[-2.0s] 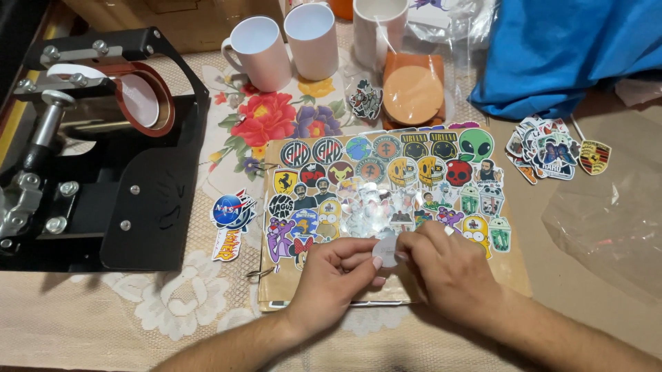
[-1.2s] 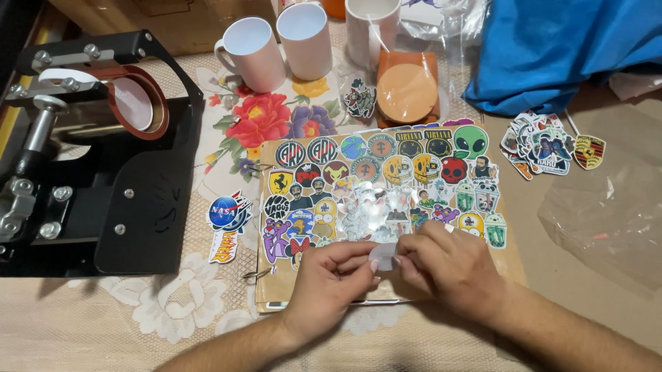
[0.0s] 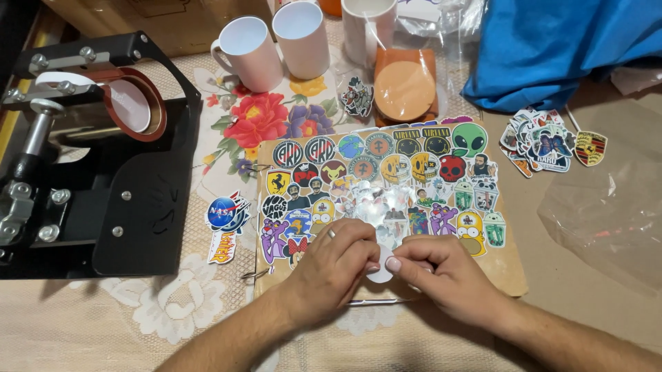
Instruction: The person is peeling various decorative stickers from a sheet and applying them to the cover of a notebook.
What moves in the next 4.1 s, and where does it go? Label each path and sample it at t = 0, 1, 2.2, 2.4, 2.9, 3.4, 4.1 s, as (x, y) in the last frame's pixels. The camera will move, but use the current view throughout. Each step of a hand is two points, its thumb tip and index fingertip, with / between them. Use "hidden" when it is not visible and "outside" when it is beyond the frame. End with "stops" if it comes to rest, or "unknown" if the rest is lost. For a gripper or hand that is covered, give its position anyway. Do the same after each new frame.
left hand: (374, 260)/(375, 257) (373, 289)/(368, 252) (384, 272)/(391, 253) (378, 272)/(392, 257) (390, 281)/(388, 258) (371, 251)/(375, 258) (376, 256)/(380, 257)
right hand: (390, 262)/(393, 280) (380, 307)/(375, 271) (396, 274)/(390, 258) (392, 270)/(396, 260) (397, 262)/(400, 258) (393, 268)/(391, 250) (384, 267)/(407, 250)

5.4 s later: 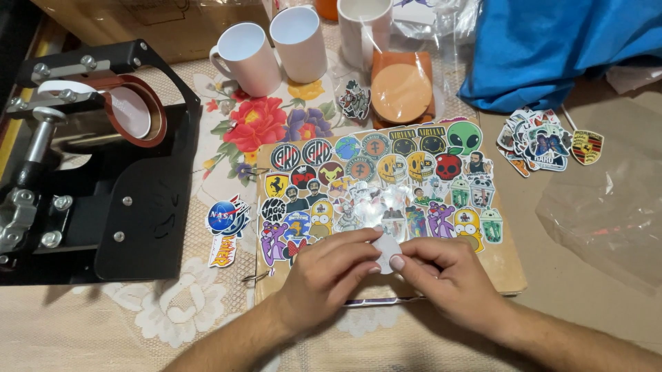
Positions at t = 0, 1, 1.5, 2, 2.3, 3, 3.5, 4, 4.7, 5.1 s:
left hand: (374, 265)/(377, 253) (371, 266)/(373, 264) (380, 270)/(381, 259) (372, 257)/(372, 257) (370, 258)/(365, 222) (374, 256)/(379, 238) stops
right hand: (394, 261)/(391, 271) (396, 260)/(389, 272) (392, 262)/(400, 282) (396, 251)/(405, 273) (392, 257)/(399, 233) (393, 270)/(389, 248) (390, 259)/(395, 257) (392, 281)/(378, 250) (391, 272)/(396, 264) (392, 270)/(383, 255)

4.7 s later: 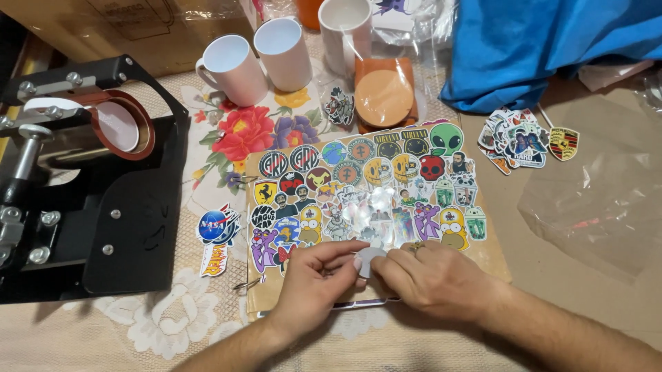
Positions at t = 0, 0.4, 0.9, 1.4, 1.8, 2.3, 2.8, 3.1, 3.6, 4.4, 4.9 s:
round black-and-white sticker with white backing: (369, 260) (368, 255) (365, 265) (367, 249) (365, 262) (364, 249) (360, 249) (355, 241) (356, 238) (461, 174) (525, 136)
left hand: (359, 263)/(369, 248) (359, 261)/(368, 244) (365, 269)/(373, 250) (358, 260)/(361, 236) (359, 264)/(367, 245) (356, 258)/(362, 239) (348, 248)/(354, 232) (343, 243)/(347, 225) (345, 240)/(342, 234) (509, 128)/(510, 129) (437, 212)/(433, 197)
right hand: (379, 274)/(384, 267) (379, 272)/(370, 258) (375, 273)/(383, 262) (387, 259)/(366, 247) (377, 267)/(383, 263) (380, 256)/(360, 249) (402, 265)/(398, 262) (439, 223)/(430, 219) (491, 153)/(475, 142) (577, 110)/(566, 88) (433, 197)/(408, 168)

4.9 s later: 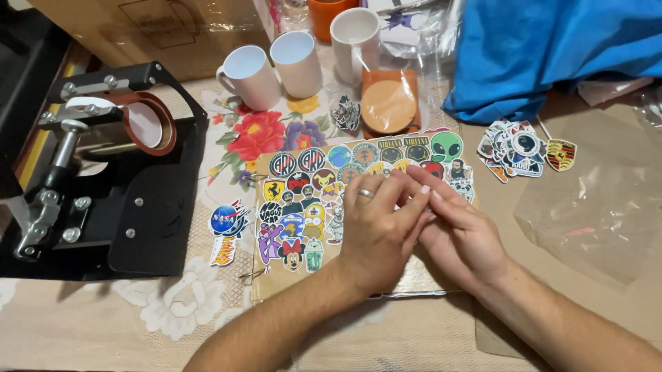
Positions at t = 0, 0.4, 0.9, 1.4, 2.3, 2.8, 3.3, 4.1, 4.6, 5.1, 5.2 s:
Tasmanian Devil cartoon sticker: (387, 240) (387, 240) (387, 240) (387, 240) (387, 240) (387, 240) (350, 244) (363, 243) (367, 251) (381, 252) (380, 260)
left hand: (431, 208)/(428, 195) (404, 207)/(409, 209) (419, 220)/(421, 208) (345, 181)/(344, 179) (222, 126)/(225, 116) (272, 158)/(278, 145) (343, 288)/(356, 216) (367, 256)/(376, 241) (369, 260)/(375, 243) (362, 262)/(369, 255) (365, 270)/(372, 257)
right hand: (430, 197)/(409, 170) (427, 214)/(397, 184) (417, 211)/(404, 210) (397, 242)/(380, 208) (406, 207)/(397, 195) (366, 260)/(365, 219) (376, 236)/(378, 240) (380, 259)/(372, 248) (385, 253)/(382, 252) (403, 231)/(407, 197) (393, 252)/(389, 214)

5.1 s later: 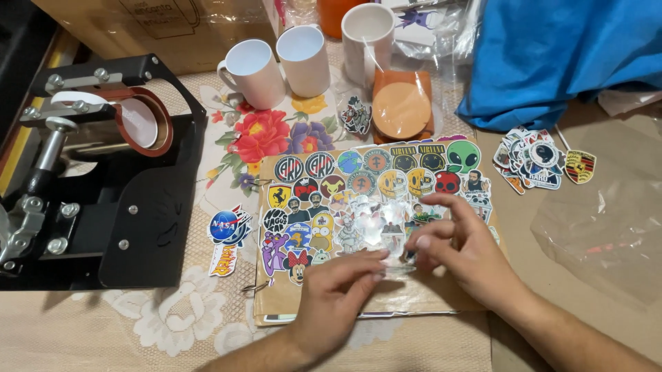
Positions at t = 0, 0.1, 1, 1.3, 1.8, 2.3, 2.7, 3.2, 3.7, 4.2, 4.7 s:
Tasmanian Devil cartoon sticker: (397, 263) (397, 273) (532, 171) stops
green drink cup sticker: (320, 265) (320, 265) (320, 265) (320, 265) (320, 265) (320, 277) (369, 261) (373, 253) (367, 256) stops
left hand: (378, 274)/(385, 268) (383, 286)/(391, 272) (313, 270)/(317, 247) (304, 289)/(319, 233) (330, 274)/(318, 254) (320, 266)/(320, 264) (351, 276)/(347, 271) (365, 257)/(376, 241) (366, 263)/(376, 245) stops
right hand: (419, 241)/(422, 205) (409, 264)/(403, 222) (436, 197)/(425, 185) (361, 243)/(352, 256) (335, 239)/(319, 236) (332, 244)/(317, 241) (392, 238)/(381, 251) (383, 255)/(382, 250) (383, 263)/(377, 254) (381, 251)/(381, 257) (383, 246)/(383, 259)

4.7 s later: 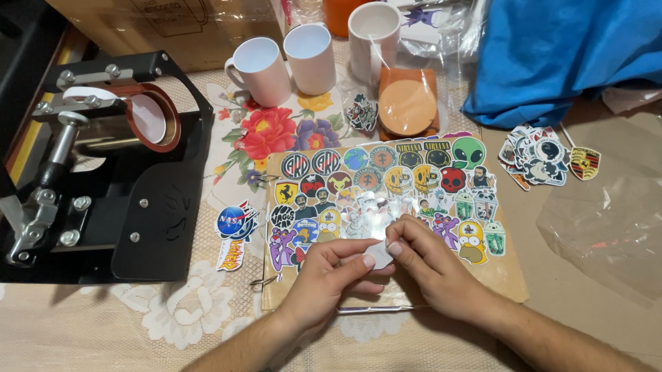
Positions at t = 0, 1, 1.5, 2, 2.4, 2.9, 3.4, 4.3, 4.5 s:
green drink cup sticker: (379, 255) (381, 255) (534, 151) (541, 152) stops
Minnie Mouse sticker: (299, 258) (299, 258) (299, 258) (299, 258) (299, 258) (299, 258) (302, 251) (347, 242) (369, 239)
left hand: (374, 261)/(384, 243) (363, 265)/(372, 259) (302, 224)/(321, 214) (301, 239)/(304, 240) (307, 243)/(305, 243) (307, 256)/(302, 247) (317, 254)/(306, 245) (338, 255)/(346, 249) (335, 237)/(346, 215)
right hand: (393, 242)/(392, 255) (411, 238)/(403, 257) (550, 152)/(556, 168) (374, 252)/(365, 240) (348, 258)/(329, 237) (350, 261)/(331, 237) (349, 261)/(331, 237) (375, 235)/(366, 245) (389, 234)/(383, 243)

